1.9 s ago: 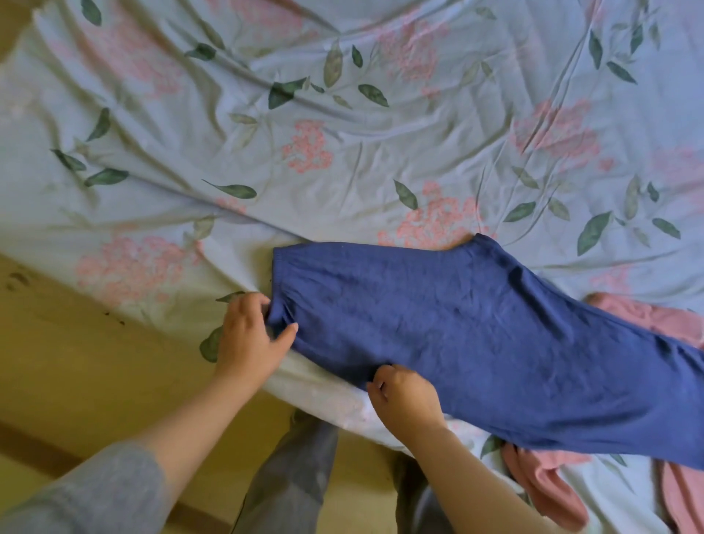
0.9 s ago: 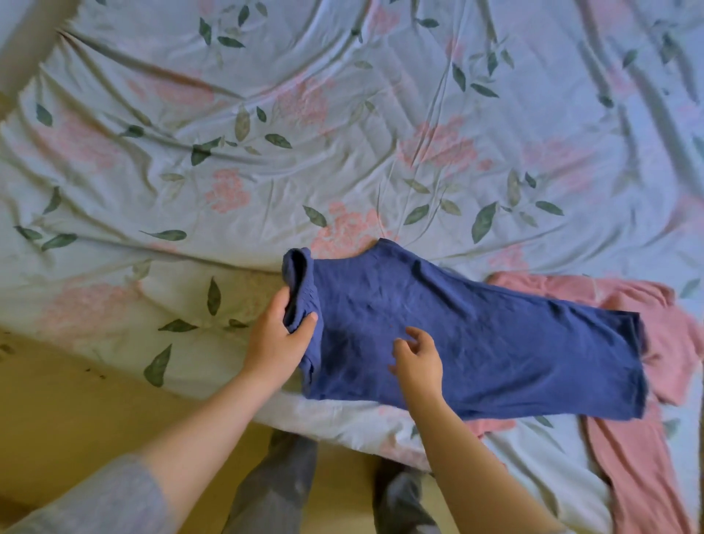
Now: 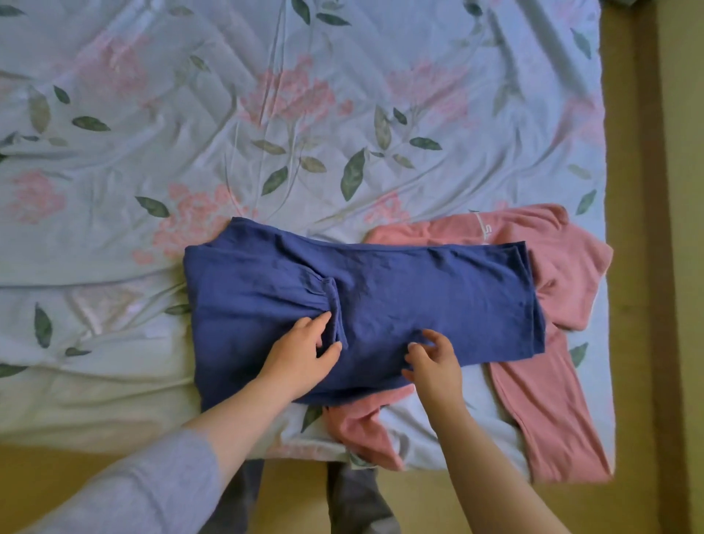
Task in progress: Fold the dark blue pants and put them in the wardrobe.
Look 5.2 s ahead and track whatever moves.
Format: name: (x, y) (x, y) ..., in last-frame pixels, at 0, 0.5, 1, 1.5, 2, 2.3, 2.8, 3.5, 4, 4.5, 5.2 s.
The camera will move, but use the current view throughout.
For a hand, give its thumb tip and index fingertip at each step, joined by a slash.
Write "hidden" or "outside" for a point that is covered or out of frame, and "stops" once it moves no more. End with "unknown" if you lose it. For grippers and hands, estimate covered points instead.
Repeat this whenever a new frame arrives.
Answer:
dark blue pants: (363, 308) (374, 334) (436, 333) (440, 330) (379, 361) (291, 372) (255, 335) (283, 318) (273, 320) stops
left hand: (339, 343)/(331, 312) (425, 294)/(430, 288) (506, 269)/(503, 227) (521, 255)/(515, 254) (467, 237)/(466, 238) (363, 216)/(380, 229) (243, 249)/(244, 251) (214, 266)/(202, 246) (219, 323)/(212, 336) (231, 336)/(221, 339) (216, 322)/(211, 326)
right hand: (415, 346)/(421, 330) (512, 346)/(508, 339) (521, 340)/(539, 331) (537, 348)/(555, 362) (508, 368)/(524, 395) (404, 371)/(411, 387) (235, 364)/(241, 373) (195, 367)/(204, 377) (321, 333)/(337, 322) (341, 327)/(367, 330) (322, 331)/(333, 328)

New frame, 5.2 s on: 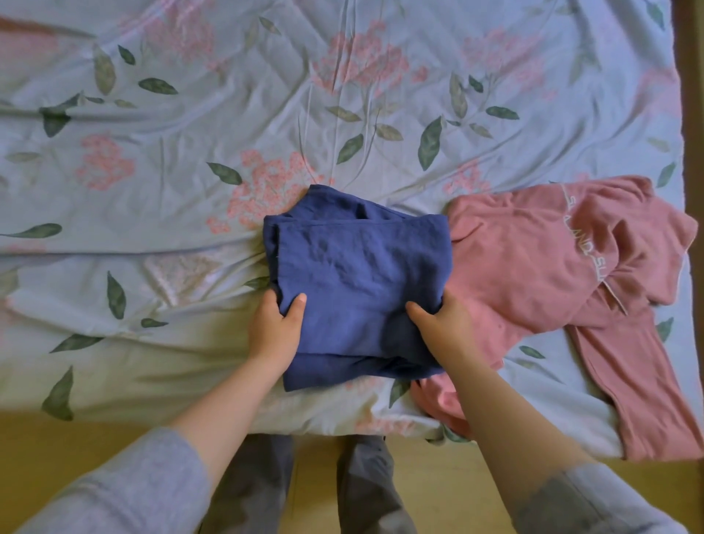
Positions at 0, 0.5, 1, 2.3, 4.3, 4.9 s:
dark blue pants: (357, 288) (396, 293) hidden hidden hidden hidden
left hand: (298, 293)/(292, 297) (301, 228)/(306, 232) unknown
right hand: (409, 303)/(419, 300) (481, 269)/(494, 286) unknown

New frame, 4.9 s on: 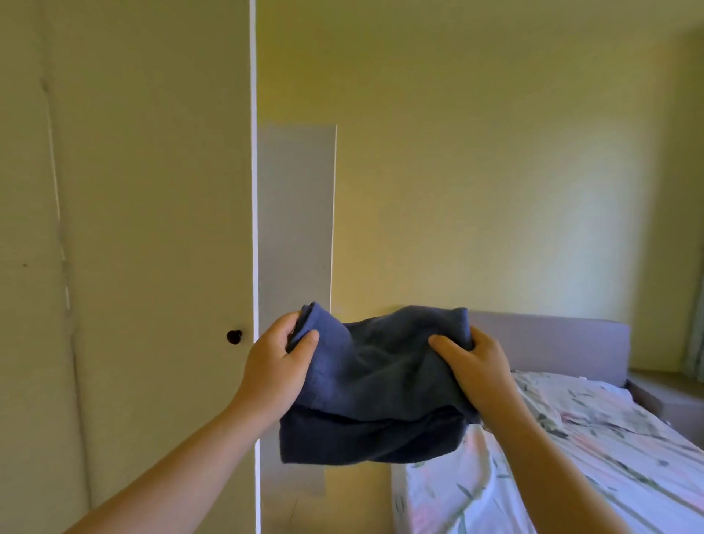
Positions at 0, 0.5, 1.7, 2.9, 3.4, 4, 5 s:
dark blue pants: (380, 385) (380, 336) (340, 273) (255, 227) (208, 214) (145, 195) (131, 222)
left hand: (311, 328)/(320, 327) (333, 285)/(337, 280) (312, 254)/(315, 254) (198, 217)/(205, 214) (145, 201)/(148, 198) (71, 197)/(72, 198) (73, 224)/(60, 217)
right hand: (433, 333)/(437, 337) (416, 298)/(419, 302) (359, 255)/(359, 256) (237, 216)/(236, 217) (187, 201)/(185, 205) (128, 198)/(122, 200) (111, 222)/(97, 216)

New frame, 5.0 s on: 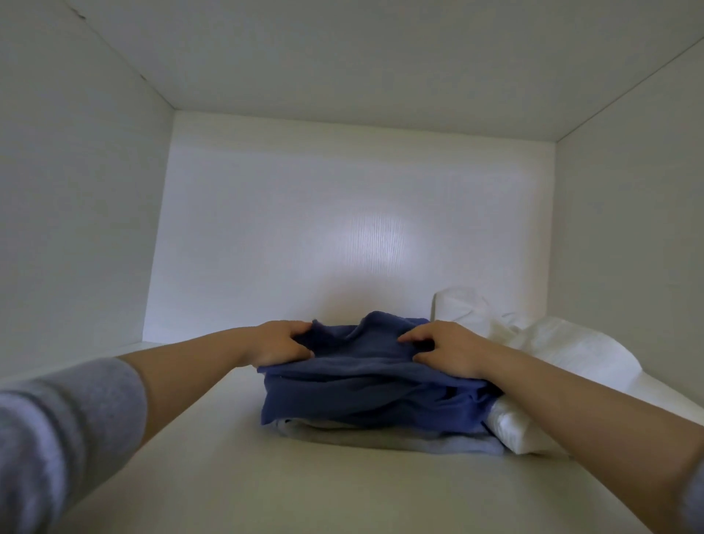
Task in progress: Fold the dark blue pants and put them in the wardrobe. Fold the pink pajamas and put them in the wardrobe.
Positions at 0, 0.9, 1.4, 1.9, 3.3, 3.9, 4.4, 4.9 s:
dark blue pants: (374, 380) (340, 426) (340, 426) (340, 426) hidden hidden hidden hidden
left hand: (314, 353)/(322, 332) (325, 295)/(319, 276) (283, 303)/(286, 258) unknown
right hand: (414, 356)/(397, 336) (426, 319)/(416, 305) (437, 353)/(418, 304) unknown

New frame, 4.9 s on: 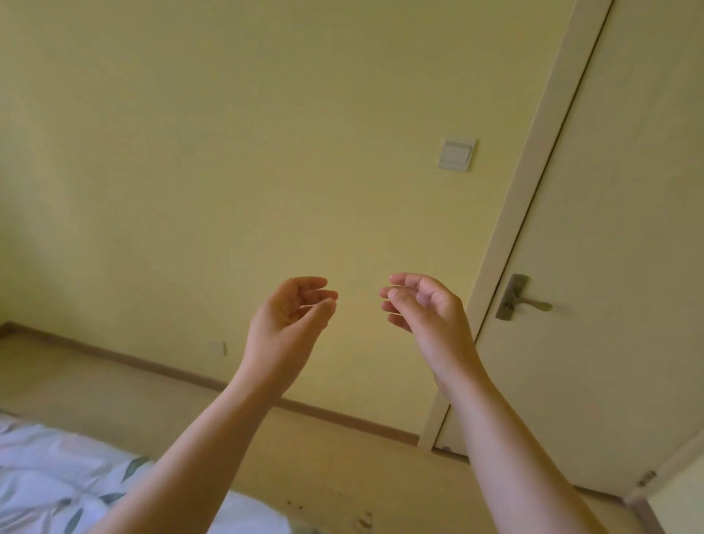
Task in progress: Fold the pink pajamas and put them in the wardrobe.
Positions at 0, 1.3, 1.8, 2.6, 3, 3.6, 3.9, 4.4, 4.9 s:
left hand: (329, 301)/(328, 283) (281, 211)/(277, 204) (192, 214)/(187, 210) (52, 228)/(43, 225) outside outside outside outside outside
right hand: (393, 291)/(389, 281) (305, 202)/(302, 198) (210, 201)/(204, 198) (70, 213)/(63, 211) (8, 222)/(1, 220) outside outside outside outside

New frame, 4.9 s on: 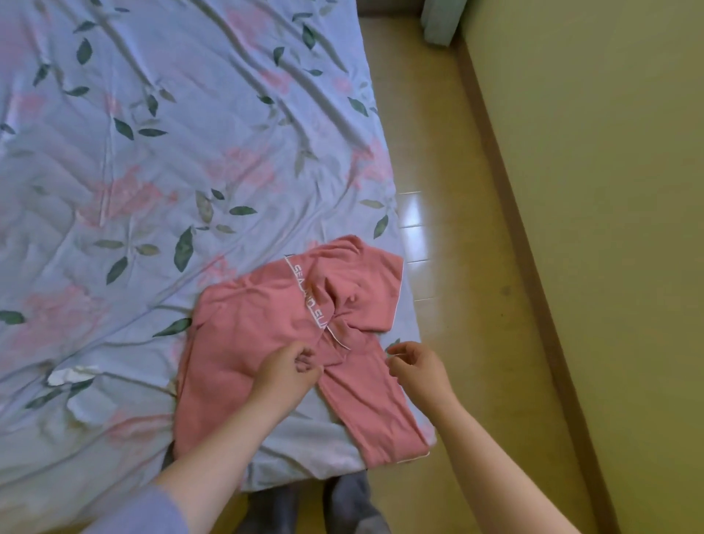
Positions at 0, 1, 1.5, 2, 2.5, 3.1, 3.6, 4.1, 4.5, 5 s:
pink pajama top: (288, 330) (309, 336) (247, 384) hidden (234, 321) hidden hidden hidden hidden hidden
left hand: (319, 371)/(315, 357) (334, 296)/(330, 295) outside unknown
right hand: (392, 362)/(386, 355) (396, 350)/(389, 338) (407, 270)/(410, 235) (268, 205)/(308, 29) unknown

